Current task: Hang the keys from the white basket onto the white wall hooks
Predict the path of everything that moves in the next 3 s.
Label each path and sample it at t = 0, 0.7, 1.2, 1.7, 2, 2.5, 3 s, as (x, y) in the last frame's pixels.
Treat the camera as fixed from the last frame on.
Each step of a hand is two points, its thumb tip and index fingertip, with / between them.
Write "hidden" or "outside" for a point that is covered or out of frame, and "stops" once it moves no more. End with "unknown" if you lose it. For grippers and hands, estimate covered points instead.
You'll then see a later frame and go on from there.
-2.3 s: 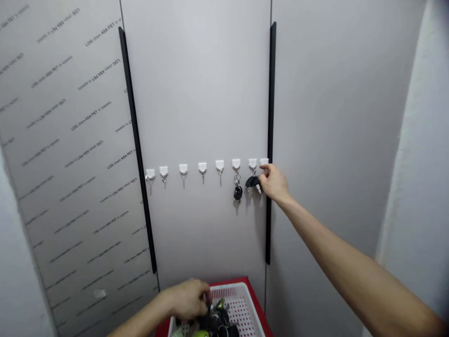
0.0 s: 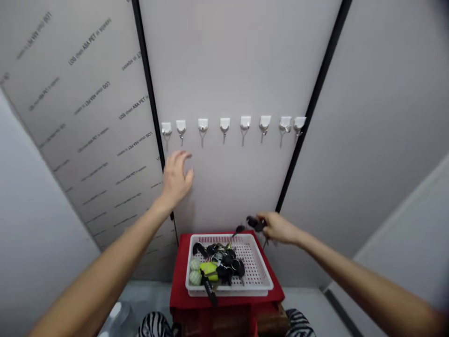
left hand: (191, 171)/(192, 157) (204, 152)/(211, 133) (175, 156)/(172, 135) (180, 183)/(171, 165) (199, 194)/(204, 210) (210, 169)/(215, 198) (209, 190)/(214, 215)
right hand: (265, 231)/(258, 232) (227, 152)/(220, 137) (253, 141)/(255, 123) (267, 155)/(275, 137) (234, 195)/(234, 219) (235, 172)/(235, 197) (225, 191)/(228, 214)

